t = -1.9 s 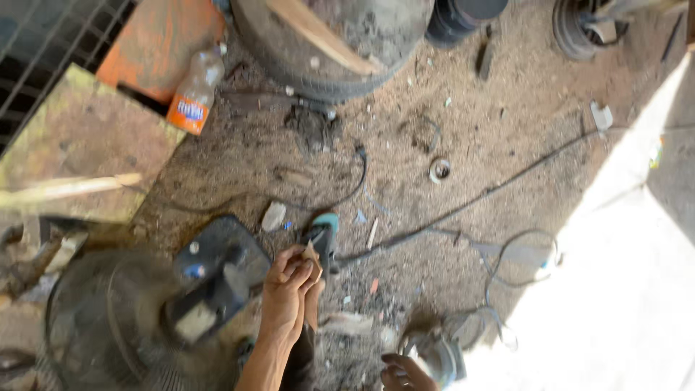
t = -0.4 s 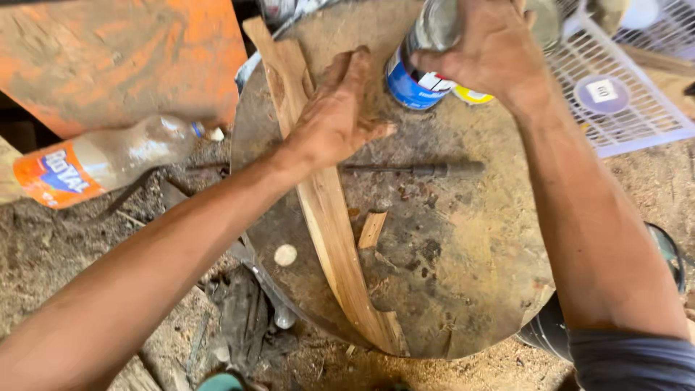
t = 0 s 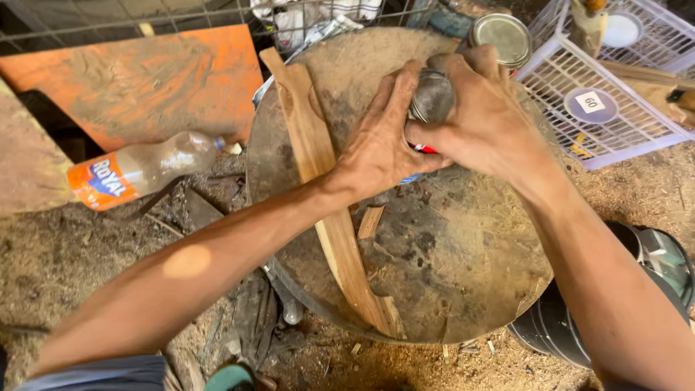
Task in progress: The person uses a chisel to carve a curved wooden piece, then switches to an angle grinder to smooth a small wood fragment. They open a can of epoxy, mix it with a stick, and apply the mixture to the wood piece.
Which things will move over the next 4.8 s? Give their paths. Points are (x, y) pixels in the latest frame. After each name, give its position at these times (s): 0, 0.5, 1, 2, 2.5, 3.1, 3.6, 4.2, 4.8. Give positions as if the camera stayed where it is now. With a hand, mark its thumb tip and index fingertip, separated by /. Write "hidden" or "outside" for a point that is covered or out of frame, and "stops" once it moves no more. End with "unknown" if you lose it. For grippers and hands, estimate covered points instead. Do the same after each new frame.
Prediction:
blue epoxy can: (425, 128) (253, 205) (263, 223) (285, 238) (258, 204) (301, 131) (379, 124) hidden hidden
metal lid of the blue can: (431, 96) (284, 177) (301, 190) (456, 230) (455, 239) (453, 244) (453, 236) stops
left hand: (445, 170)/(412, 60) (308, 245)/(228, 157) (314, 259)/(221, 191) (312, 281)/(240, 207) (297, 253)/(223, 176) (341, 181)/(259, 101) (398, 129)/(376, 102) outside outside
right hand: (414, 135)/(442, 62) (270, 252)/(265, 125) (247, 245)/(282, 158) (423, 252)/(440, 212) (422, 223)/(422, 207) (408, 222)/(404, 205) (363, 282)/(356, 267) outside outside

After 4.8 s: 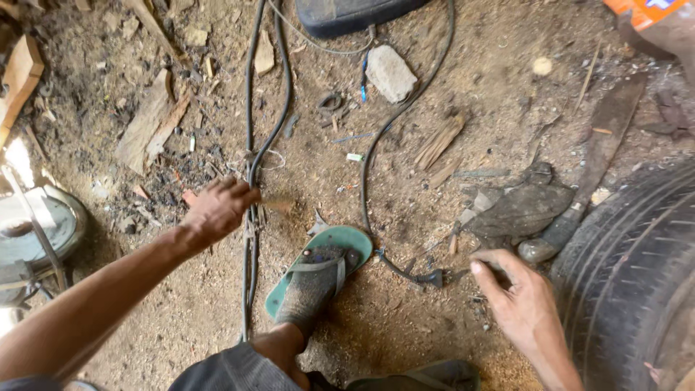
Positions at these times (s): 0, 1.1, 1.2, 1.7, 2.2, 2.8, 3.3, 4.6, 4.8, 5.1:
flat wooden stick with pink tip: (271, 204) (616, 341) outside outside outside outside outside outside outside outside
left hand: (259, 212)/(271, 210) (509, 303)/(496, 315) (537, 334)/(512, 346) outside outside outside outside outside outside outside
right hand: (473, 272)/(472, 261) (601, 326)/(601, 295) (591, 351)/(588, 320) outside outside outside outside outside outside outside

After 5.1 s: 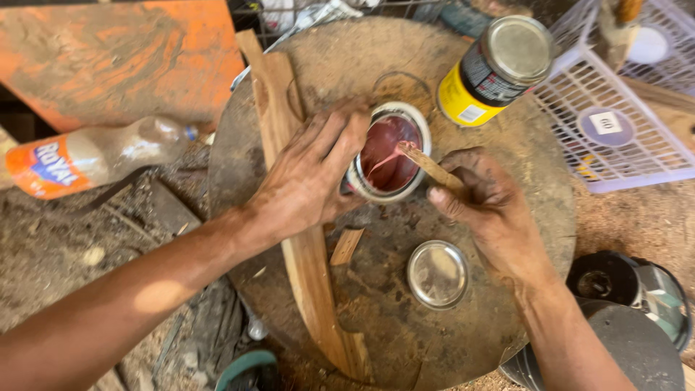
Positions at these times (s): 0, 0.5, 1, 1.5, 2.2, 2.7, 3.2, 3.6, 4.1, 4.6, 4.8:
blue epoxy can: (384, 155) (373, 135) (374, 117) (355, 116) (355, 121) (343, 140) stops
flat wooden stick with pink tip: (431, 167) (426, 163) (436, 285) (412, 314) (412, 299) (412, 312) (405, 325) (420, 333) stops
thin flat wooden stick: hidden hidden hidden hidden hidden hidden hidden hidden hidden outside (441, 376)
left hand: (362, 199)/(370, 108) (365, 186)/(341, 86) (355, 171)/(380, 61) (344, 159)/(358, 81) (344, 156)/(344, 95) (308, 233)/(324, 213) (327, 252)/(355, 225) (355, 309)/(359, 295) outside outside/(267, 374) (114, 332)/(119, 316)
right hand: (439, 191)/(441, 174) (445, 180)/(442, 168) (458, 301)/(452, 302) (421, 331)/(420, 327) (436, 330)/(429, 322) (444, 363)/(430, 341) (449, 356)/(426, 333) (464, 364)/(462, 349) outside outside outside

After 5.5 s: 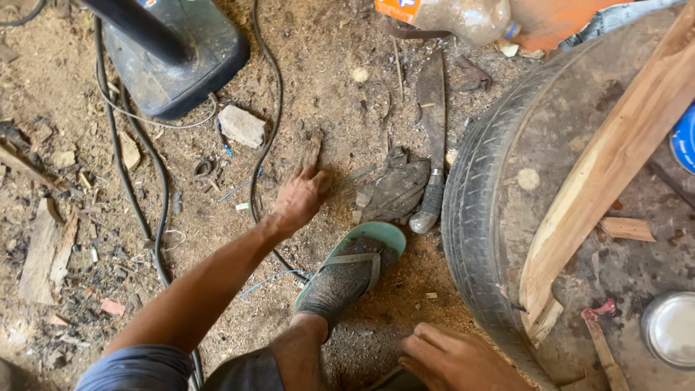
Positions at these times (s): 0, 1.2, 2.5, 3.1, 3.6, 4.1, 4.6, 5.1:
metal lid of the blue can: (671, 330) outside hidden outside stops
left hand: (319, 186)/(323, 168) outside outside outside outside outside outside outside
right hand: (406, 367)/(407, 351) outside outside outside outside outside outside outside

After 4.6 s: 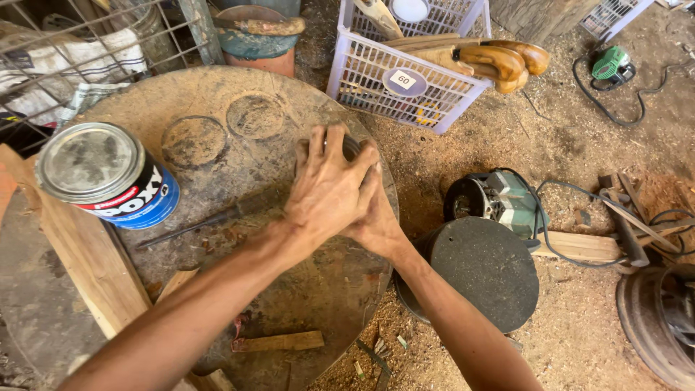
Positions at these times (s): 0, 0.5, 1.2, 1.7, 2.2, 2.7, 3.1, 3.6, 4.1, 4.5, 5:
yellow and black can: (339, 179) (342, 203) (328, 215) (325, 217) (333, 212) (325, 218) (325, 215) (328, 217) (322, 221) (324, 221) (332, 218)
metal lid of the yellow can: (342, 150) (322, 156) (321, 161) (321, 160) (321, 163) (323, 162) (323, 162) (318, 164) stops
thin flat wooden stick: hidden hidden (367, 178) (364, 181) (363, 174) (355, 191) (361, 185) (367, 179) (363, 180) (359, 180) (355, 181)
left hand: (374, 175)/(368, 146) (339, 145)/(339, 126) (349, 166)/(350, 144) (349, 167)/(349, 146) (346, 165)/(348, 145) (348, 167)/(351, 146) (352, 167)/(353, 142) (346, 164)/(351, 144) stops
right hand: (324, 232)/(359, 150) (324, 235)/(360, 160) (366, 187)/(369, 182) (353, 190)/(346, 182) (377, 176)/(376, 177) (344, 191)/(339, 180) (340, 192)/(331, 182) (393, 177)/(390, 177) (339, 189)/(334, 173) (336, 186)/(330, 177) (376, 177)/(374, 175)

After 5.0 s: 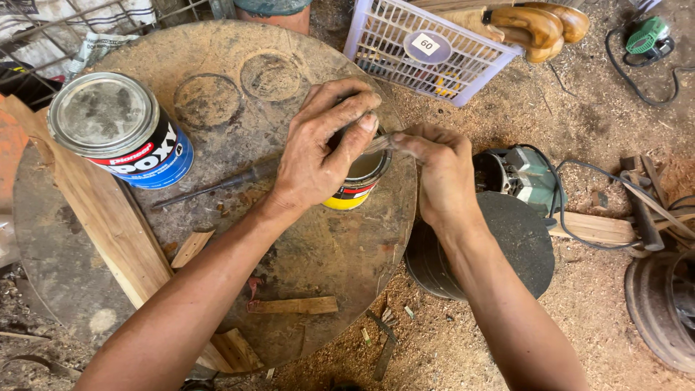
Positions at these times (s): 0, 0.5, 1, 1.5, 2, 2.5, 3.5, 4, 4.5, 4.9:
yellow and black can: (356, 180) (356, 182) (355, 184) (352, 182) (354, 184) (354, 184) (355, 183) (353, 183) (362, 172) (339, 170)
metal lid of the yellow can: (341, 124) (342, 125) (343, 130) (341, 127) (342, 129) (341, 130) (339, 130) (338, 131) (359, 155) (333, 163)
thin flat wooden stick: (378, 144) (399, 137) (391, 137) (388, 141) (384, 144) (371, 158) (391, 131) (421, 113) (425, 133) (378, 230)
left hand: (371, 122)/(375, 98) (372, 123)/(376, 101) (371, 121)/(374, 97) (370, 122)/(374, 97) (372, 122)/(376, 100) (372, 122)/(376, 100) (368, 121)/(374, 99) (377, 120)/(382, 97) (387, 180)/(373, 123) (248, 206)/(281, 148)
right hand: (401, 140)/(398, 138) (430, 137)/(429, 134) (384, 144)/(381, 137) (363, 157)/(355, 151) (404, 141)/(404, 147) (389, 149)/(389, 152) (420, 127)/(420, 132) (451, 117)/(449, 120) (469, 135)/(466, 139) (418, 227)/(411, 228)

